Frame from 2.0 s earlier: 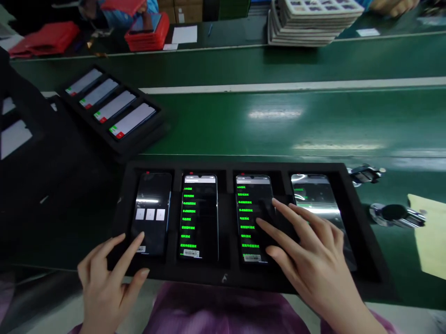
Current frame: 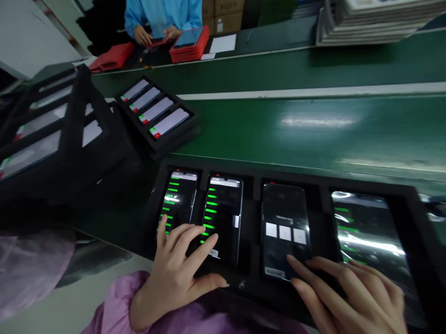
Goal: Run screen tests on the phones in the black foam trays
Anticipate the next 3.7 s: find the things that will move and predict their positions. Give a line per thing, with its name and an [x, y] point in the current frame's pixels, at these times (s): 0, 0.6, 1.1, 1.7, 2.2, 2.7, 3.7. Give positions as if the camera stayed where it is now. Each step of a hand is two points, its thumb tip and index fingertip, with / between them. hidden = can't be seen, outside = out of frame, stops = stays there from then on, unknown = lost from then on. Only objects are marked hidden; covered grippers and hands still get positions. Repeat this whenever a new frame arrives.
left hand: [224, 276]/[215, 237] [220, 271]/[214, 237] [218, 271]/[216, 239] [223, 269]/[218, 236] [232, 268]/[221, 232] [176, 187]/[175, 173] [171, 200]/[174, 185]

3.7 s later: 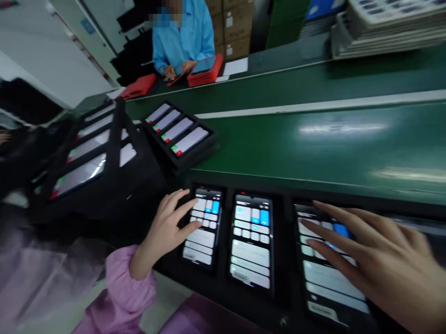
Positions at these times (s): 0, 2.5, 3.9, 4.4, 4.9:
black foam tray of four phones: [286, 250] [347, 176] [427, 138] stops
clear screen film with barcode label: hidden [420, 293] [430, 297] [428, 285] [425, 273]
left hand: [193, 217]/[195, 202] [233, 149]/[226, 162] outside [363, 297]/[395, 331] [298, 220]/[287, 214]
right hand: [311, 240]/[294, 222] outside outside unknown

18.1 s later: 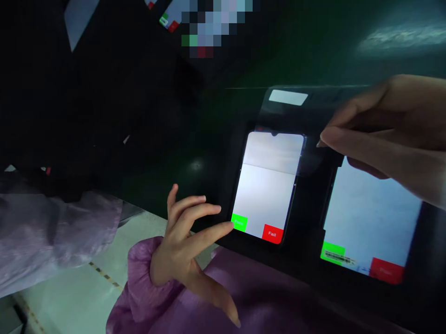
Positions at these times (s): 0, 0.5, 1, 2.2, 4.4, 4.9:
left hand: [260, 312]/[233, 228] [267, 319]/[244, 237] [245, 291]/[229, 235] [304, 231]/[303, 199] [233, 233]/[238, 211] [228, 230]/[240, 212]

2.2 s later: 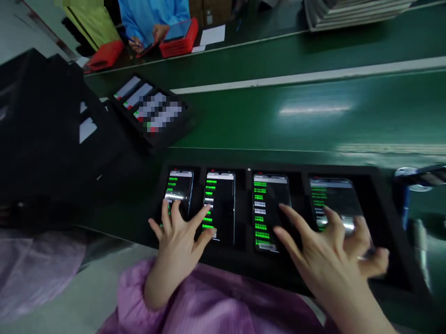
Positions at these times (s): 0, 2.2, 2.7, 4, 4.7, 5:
left hand: [205, 225]/[205, 207] [166, 234]/[168, 217] [165, 234]/[168, 217] [173, 222]/[174, 208] [222, 260]/[210, 220] [220, 254]/[211, 221]

